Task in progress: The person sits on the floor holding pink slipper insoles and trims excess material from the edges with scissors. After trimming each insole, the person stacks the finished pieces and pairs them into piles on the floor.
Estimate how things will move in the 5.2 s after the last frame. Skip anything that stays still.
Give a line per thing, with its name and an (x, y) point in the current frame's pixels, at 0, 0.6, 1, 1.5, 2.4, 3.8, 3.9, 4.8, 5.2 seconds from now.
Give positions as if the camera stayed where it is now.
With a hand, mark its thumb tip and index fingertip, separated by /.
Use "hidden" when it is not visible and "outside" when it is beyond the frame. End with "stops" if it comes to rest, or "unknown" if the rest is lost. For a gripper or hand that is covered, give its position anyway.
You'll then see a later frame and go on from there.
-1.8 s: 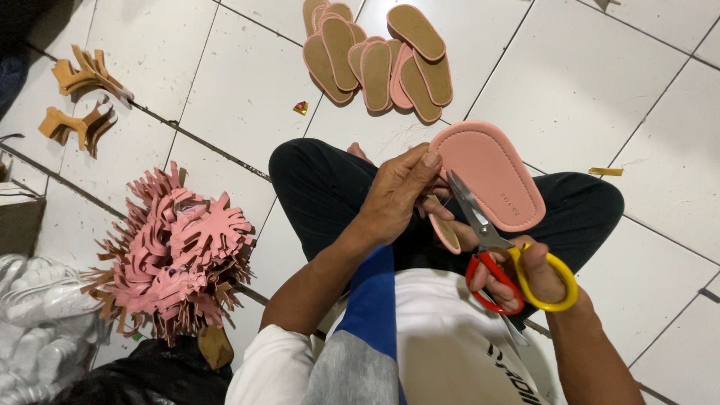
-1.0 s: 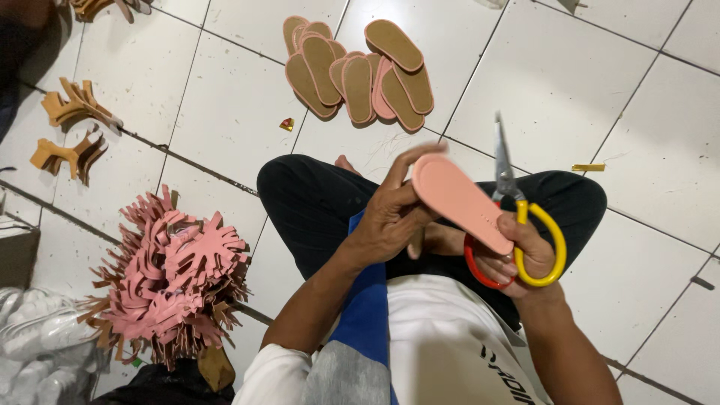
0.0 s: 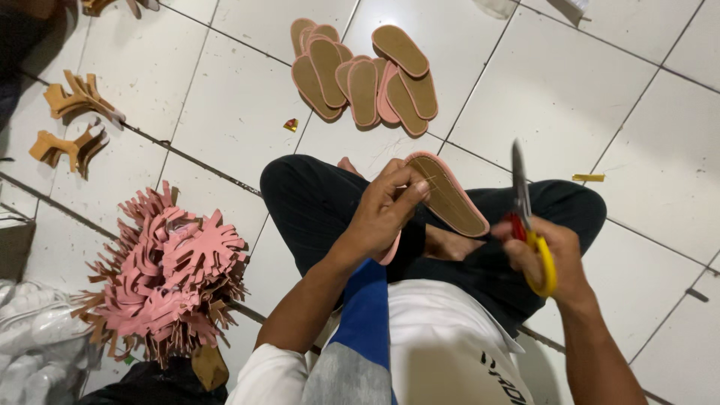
scissors with red and yellow handles: (526, 223) (440, 232) (527, 186) (508, 255) (478, 254) (474, 252) (472, 252) (482, 250) (576, 200)
pink and tan insole: (448, 195) (383, 76) stops
pink and tan insole: (390, 249) (395, 218) (464, 198) (464, 180) (466, 185) (478, 180) (479, 181) (479, 179) (491, 192)
pink and tan insole: hidden hidden (418, 218) hidden hidden (434, 223) (429, 221) (428, 228) (427, 231)
left hand: (426, 186)/(425, 200) (381, 150)/(386, 160) (408, 164)/(435, 174) (408, 152)/(431, 162) (409, 158)/(432, 164) (409, 164)/(432, 173) (413, 166)/(432, 175) (414, 172)/(432, 173) (418, 180)/(437, 171)
right hand: (508, 245)/(496, 241) (406, 260)/(422, 218) (485, 198)/(503, 192) (547, 279)/(483, 272) (527, 267)/(463, 294) (526, 268)/(461, 296) (522, 261)/(457, 295) (522, 266)/(469, 291) (531, 220)/(524, 229)

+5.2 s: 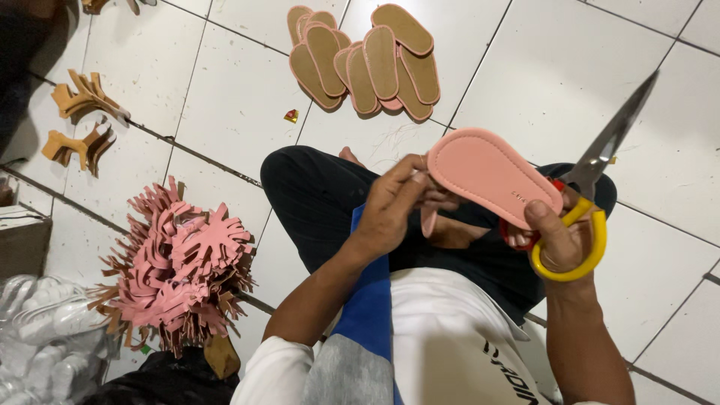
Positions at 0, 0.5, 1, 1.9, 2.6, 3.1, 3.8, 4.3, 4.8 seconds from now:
scissors with red and yellow handles: (582, 183) (560, 169) (521, 220) (511, 199) (507, 155) (463, 209) (488, 236) (475, 234) (474, 233)
pink and tan insole: (493, 178) (485, 181) (453, 178) (453, 187) (456, 147) (373, 64) stops
pink and tan insole: (429, 219) hidden hidden (401, 230) (390, 233) (426, 201) (462, 156) (479, 160) (483, 158)
left hand: (418, 168)/(438, 158) (449, 198)/(458, 183) (430, 164)/(433, 171) (427, 175)/(430, 184) (389, 165)/(399, 174) (390, 134)/(402, 140) (396, 142)/(424, 140) (404, 149)/(433, 146) (419, 162)/(432, 149)
right hand: (534, 206)/(528, 215) (537, 199)/(519, 211) (535, 240)/(489, 242) (484, 229)/(485, 217) (477, 163)/(485, 172) (440, 223)/(461, 207) (527, 257)/(467, 262) (528, 243)/(459, 278) (524, 244)/(456, 274)

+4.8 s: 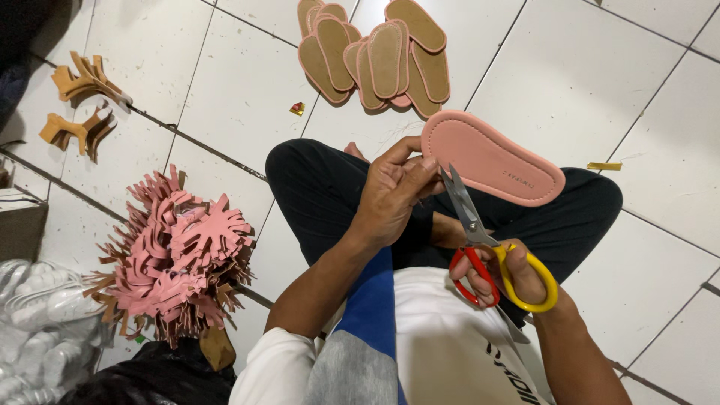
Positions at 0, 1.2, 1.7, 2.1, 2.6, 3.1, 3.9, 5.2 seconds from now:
scissors with red and yellow handles: (478, 234) (481, 240) (477, 237) (475, 234) (600, 187) (573, 170) (516, 248) (530, 198)
pink and tan insole: (493, 159) (493, 160) (496, 164) (497, 168) (501, 181) (496, 183) (452, 184) (477, 178)
left hand: (428, 159)/(442, 148) (416, 153)/(439, 151) (419, 157)/(442, 155) (421, 161)/(444, 157) (434, 174)/(450, 174) (449, 204)/(451, 207) (422, 164)/(433, 171) (431, 186)/(438, 171)
right hand: (530, 247)/(458, 274) (531, 253)/(465, 282) (527, 249)/(463, 279) (521, 248)/(462, 277) (547, 202)/(545, 205) (547, 192)/(535, 211) (574, 263)/(496, 286) (493, 215)/(493, 219)

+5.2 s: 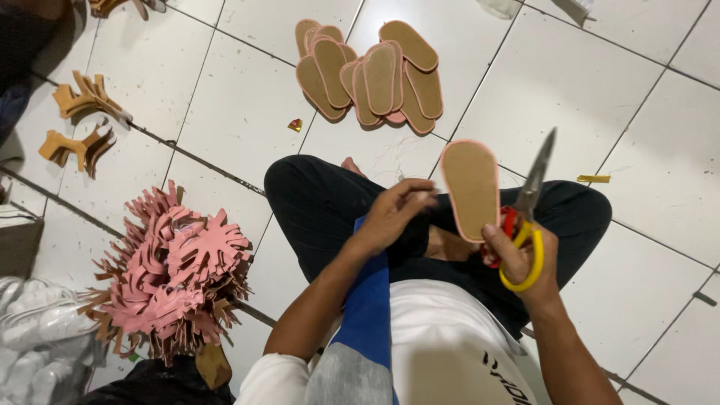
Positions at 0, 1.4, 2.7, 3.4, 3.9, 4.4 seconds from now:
scissors with red and yellow handles: (523, 210) (532, 132) (553, 131) stops
pink and tan insole: (471, 191) (378, 102) (353, 95) (373, 96) (374, 108) (381, 114)
pink and tan insole: (409, 46) (409, 46) (365, 80) (384, 72) (393, 80) (404, 82)
pink and tan insole: (425, 92) (425, 92) (420, 85) (434, 73) (450, 70) (454, 59)
left hand: (427, 200)/(433, 184) (377, 84)/(369, 81) (377, 104)/(366, 96) (391, 101)/(386, 87) (398, 119)/(408, 95) (400, 108)/(409, 99)
right hand: (488, 228)/(488, 231) (496, 114)/(514, 97) (416, 98)/(451, 86) (449, 89)/(449, 90) (468, 88)/(466, 87) (471, 115)/(494, 94)

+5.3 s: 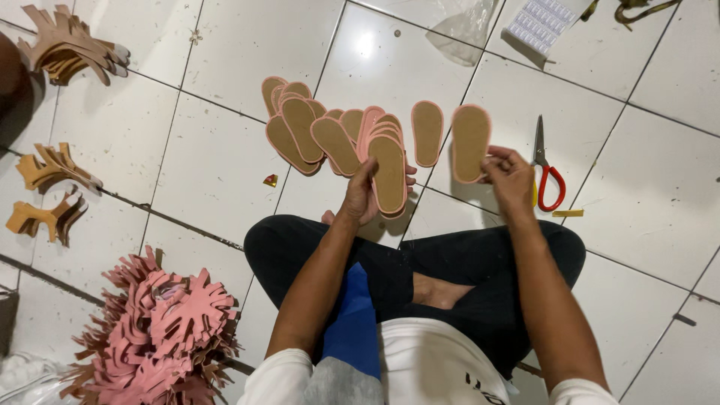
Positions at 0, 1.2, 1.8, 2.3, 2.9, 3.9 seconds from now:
pink and tan insole: hidden hidden (395, 165) (403, 165) (478, 146) (477, 148)
pink and tan insole: hidden (393, 168) (463, 148) (472, 115) stops
pink and tan insole: (387, 174) (429, 131) stops
pink and tan insole: (470, 144) (475, 127) (475, 127) (475, 127) hidden hidden
pink and tan insole: hidden (396, 209) (397, 209) (402, 209) (396, 183) (422, 154)
pink and tan insole: hidden (387, 127) (387, 127) (387, 127) (387, 127) (378, 143)
left hand: (376, 152)/(405, 155) (390, 161)/(408, 154) (388, 155)/(413, 156) (401, 167)/(417, 161) (376, 151)/(411, 153) (387, 138)/(375, 123)
right hand: (478, 153)/(481, 141) (407, 187)/(407, 173) (468, 165)/(470, 159) (423, 184)/(423, 172) (475, 165)/(487, 152) (427, 170)/(430, 160)

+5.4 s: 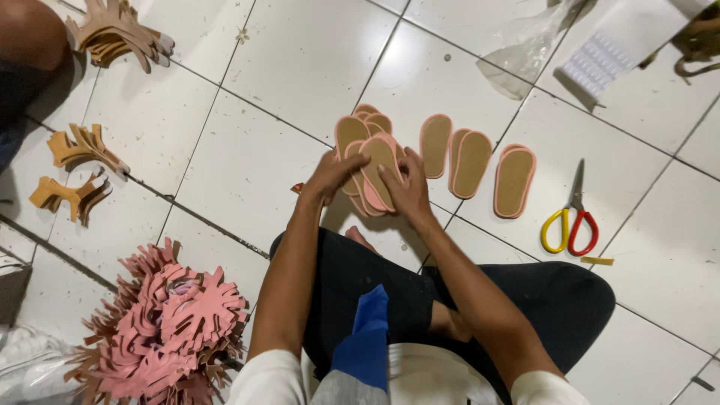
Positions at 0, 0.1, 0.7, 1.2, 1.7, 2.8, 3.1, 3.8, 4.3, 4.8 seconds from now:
pink and tan insole: (434, 145) (434, 145) (421, 144) (399, 160) (399, 160) (399, 160) (399, 160) (399, 160) (399, 160) hidden
pink and tan insole: (380, 172) (378, 181) (343, 256) (359, 218) (371, 230) (456, 161) stops
pink and tan insole: hidden hidden hidden hidden (377, 267) (392, 237) (423, 247) (447, 246) (429, 195) (397, 164)
bunch of pink and tan insoles: (361, 146) (364, 154) (326, 216) (336, 185) (353, 195) (382, 200) (387, 213) (387, 216) (321, 214) (341, 197)
left hand: (370, 154)/(369, 148) (374, 175)/(371, 152) (328, 251)/(336, 221) (346, 209)/(350, 185) (355, 248)/(362, 205) (374, 223)/(385, 205) (392, 236)/(398, 211) (389, 233)/(395, 209) (318, 233)/(322, 206) (346, 213)/(350, 192)
right hand: (372, 155)/(388, 150) (378, 165)/(393, 149) (407, 174)/(413, 165) (386, 242)/(400, 227) (411, 240)/(407, 243) (409, 257)/(416, 255) (456, 258)/(450, 252) (473, 230)/(480, 218) (444, 175)/(452, 163) (389, 229)/(399, 211)

